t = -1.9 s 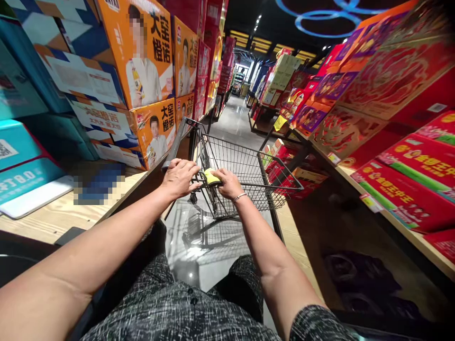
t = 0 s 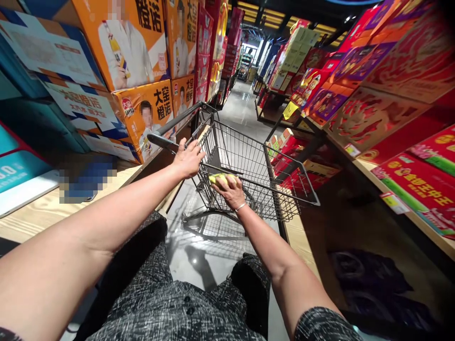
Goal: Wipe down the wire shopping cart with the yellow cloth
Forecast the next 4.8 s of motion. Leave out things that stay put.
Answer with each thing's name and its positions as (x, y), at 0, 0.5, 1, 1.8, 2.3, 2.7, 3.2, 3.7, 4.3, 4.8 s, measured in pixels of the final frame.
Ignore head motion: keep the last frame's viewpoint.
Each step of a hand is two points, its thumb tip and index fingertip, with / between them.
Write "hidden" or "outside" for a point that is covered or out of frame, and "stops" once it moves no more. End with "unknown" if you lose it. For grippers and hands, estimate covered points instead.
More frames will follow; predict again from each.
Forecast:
yellow cloth: (220, 179) (221, 169) (282, 187) (258, 182) (231, 182) (236, 213) (259, 195) (270, 201) (270, 193) (307, 208)
left hand: (197, 162)/(206, 156) (201, 174)/(205, 166) (202, 177)/(203, 164) (213, 177)/(221, 172) (208, 173)/(218, 170) (208, 174)/(218, 170) (208, 176)/(218, 171) (208, 178)/(218, 172) (210, 180)/(218, 173) (223, 187)/(231, 173)
right hand: (223, 191)/(212, 187) (227, 183)/(217, 172) (285, 196)/(281, 182) (262, 192)/(258, 176) (227, 194)/(219, 187) (239, 217)/(233, 215) (261, 209)/(252, 201) (276, 212)/(275, 197) (270, 207)/(274, 189) (312, 221)/(311, 203)

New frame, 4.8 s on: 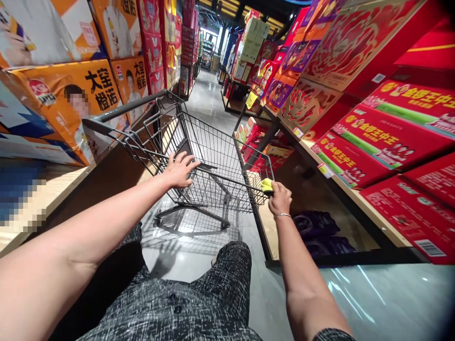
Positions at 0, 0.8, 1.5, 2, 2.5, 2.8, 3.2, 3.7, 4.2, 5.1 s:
wire shopping cart: (203, 165) (205, 159) (210, 158) (210, 157) (204, 159) (203, 161) (207, 164) (214, 165) (217, 170) (206, 168)
yellow cloth: (267, 186) (265, 189) (239, 204) (259, 191) (255, 174) (260, 185) (246, 187) (214, 179) (242, 195) (194, 204)
left hand: (191, 179)/(197, 164) (190, 172)/(199, 165) (191, 170)/(201, 163) (191, 169)/(200, 163) (190, 172)/(199, 165) (192, 178)/(201, 169) (191, 168)/(198, 156) (205, 186)/(217, 169) (196, 192)/(195, 181) (193, 185)/(194, 178)
right hand: (271, 196)/(270, 181) (267, 195)/(262, 187) (246, 210)/(240, 204) (257, 200)/(256, 193) (260, 183)/(257, 173) (264, 190)/(261, 183) (252, 199)/(249, 186) (222, 192)/(217, 179) (247, 208)/(246, 194) (190, 223)/(178, 214)

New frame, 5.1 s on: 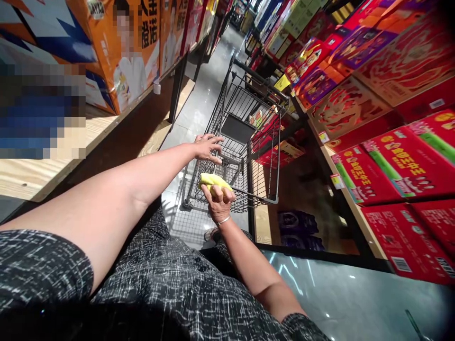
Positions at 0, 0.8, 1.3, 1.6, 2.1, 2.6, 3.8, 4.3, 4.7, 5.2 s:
wire shopping cart: (236, 150) (234, 150) (235, 154) (234, 153) (234, 153) (231, 151) (233, 149) (230, 147) (231, 144) (231, 139)
yellow cloth: (215, 182) (208, 195) (210, 166) (233, 186) (227, 181) (199, 202) (227, 185) (226, 179) (202, 190) (228, 170)
left hand: (220, 164)/(219, 157) (208, 150)/(214, 147) (203, 152)/(207, 141) (200, 148)/(204, 139) (215, 161)/(216, 162) (210, 164)/(204, 163) (209, 164)/(202, 167) (220, 166)/(221, 167) (215, 162)/(208, 170) (207, 158)/(206, 158)
right hand: (207, 198)/(198, 188) (206, 204)/(199, 199) (211, 179)/(203, 169) (240, 193)/(231, 186) (232, 192)/(225, 181) (196, 205)/(192, 206) (230, 192)/(222, 187) (231, 186)/(229, 176) (205, 198)/(199, 194) (228, 181)/(225, 169)

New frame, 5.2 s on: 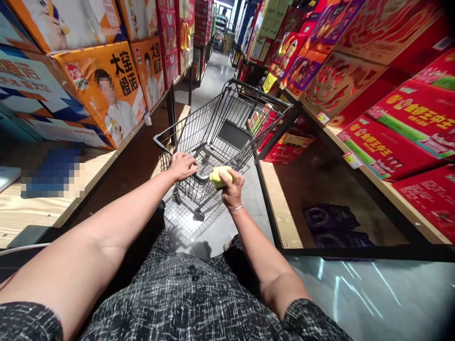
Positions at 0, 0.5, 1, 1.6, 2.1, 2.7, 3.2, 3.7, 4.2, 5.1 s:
wire shopping cart: (215, 145) (214, 144) (212, 142) (209, 138) (210, 140) (219, 146) (217, 153) (219, 151) (223, 153) (227, 151)
yellow cloth: (220, 174) (209, 182) (201, 186) (206, 160) (226, 147) (208, 152) (174, 190) (190, 165) (194, 190) (216, 159)
left hand: (197, 168)/(198, 168) (204, 172)/(206, 175) (197, 169)/(197, 176) (192, 168)/(194, 172) (195, 170)/(191, 172) (166, 158)/(168, 165) (164, 156)/(166, 164) (162, 158)/(169, 158) (161, 159)/(170, 155) (174, 170)/(180, 160)
right hand: (223, 185)/(217, 174) (209, 193)/(212, 176) (206, 196)/(203, 182) (219, 164)/(210, 155) (229, 145)/(227, 148) (213, 163)/(211, 148) (175, 196)/(169, 196) (193, 174)/(186, 167) (200, 192)/(193, 190) (229, 165)/(220, 156)

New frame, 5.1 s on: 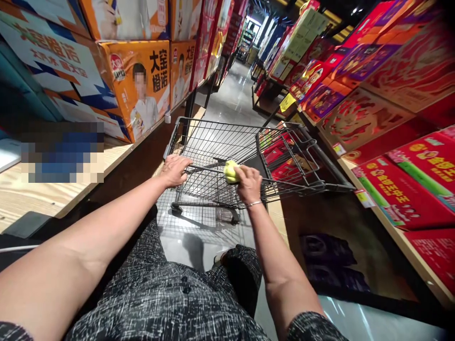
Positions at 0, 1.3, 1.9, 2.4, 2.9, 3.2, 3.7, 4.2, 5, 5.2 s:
wire shopping cart: (243, 166) (235, 163) stops
yellow cloth: (230, 170) (238, 168) (213, 193) (216, 190) (239, 188) (252, 184) (224, 205) (278, 183) (276, 183) (314, 181)
left hand: (185, 174)/(193, 164) (195, 154)/(195, 157) (198, 154)/(199, 159) (198, 155)/(198, 160) (197, 154)/(198, 159) (212, 162)/(214, 158) (214, 164)/(215, 163) (214, 170)/(214, 163) stops
right hand: (242, 179)/(234, 169) (239, 179)/(234, 169) (218, 197)/(213, 193) (219, 195)/(214, 190) (243, 194)/(238, 187) (253, 192)/(249, 186) (229, 209)/(223, 207) (280, 193)/(282, 178) (286, 186)/(279, 181) (309, 194)/(317, 177)

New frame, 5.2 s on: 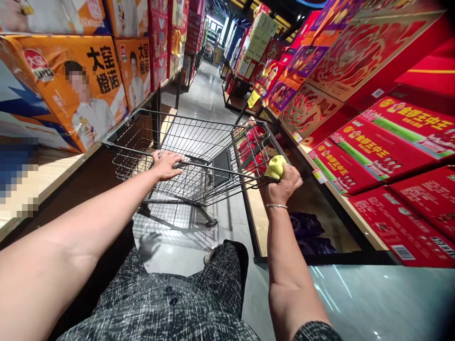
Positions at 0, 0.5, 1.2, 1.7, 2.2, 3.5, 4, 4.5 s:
wire shopping cart: (203, 161) (204, 159) (203, 161) (200, 165) (202, 167) (224, 163) stops
yellow cloth: (275, 168) (202, 202) (284, 171) (283, 178) (282, 182) hidden (289, 175) (229, 167)
left hand: (182, 170)/(184, 164) (205, 181)/(210, 166) (203, 179)/(207, 168) (202, 184)/(208, 173) (203, 178)/(208, 160) (236, 188)/(233, 178) (230, 184)/(232, 172) (227, 182)/(227, 153)
right hand: (273, 179)/(277, 163) (209, 208)/(204, 203) (294, 181)/(294, 166) (293, 182)/(284, 175) (294, 192)/(283, 179) unknown

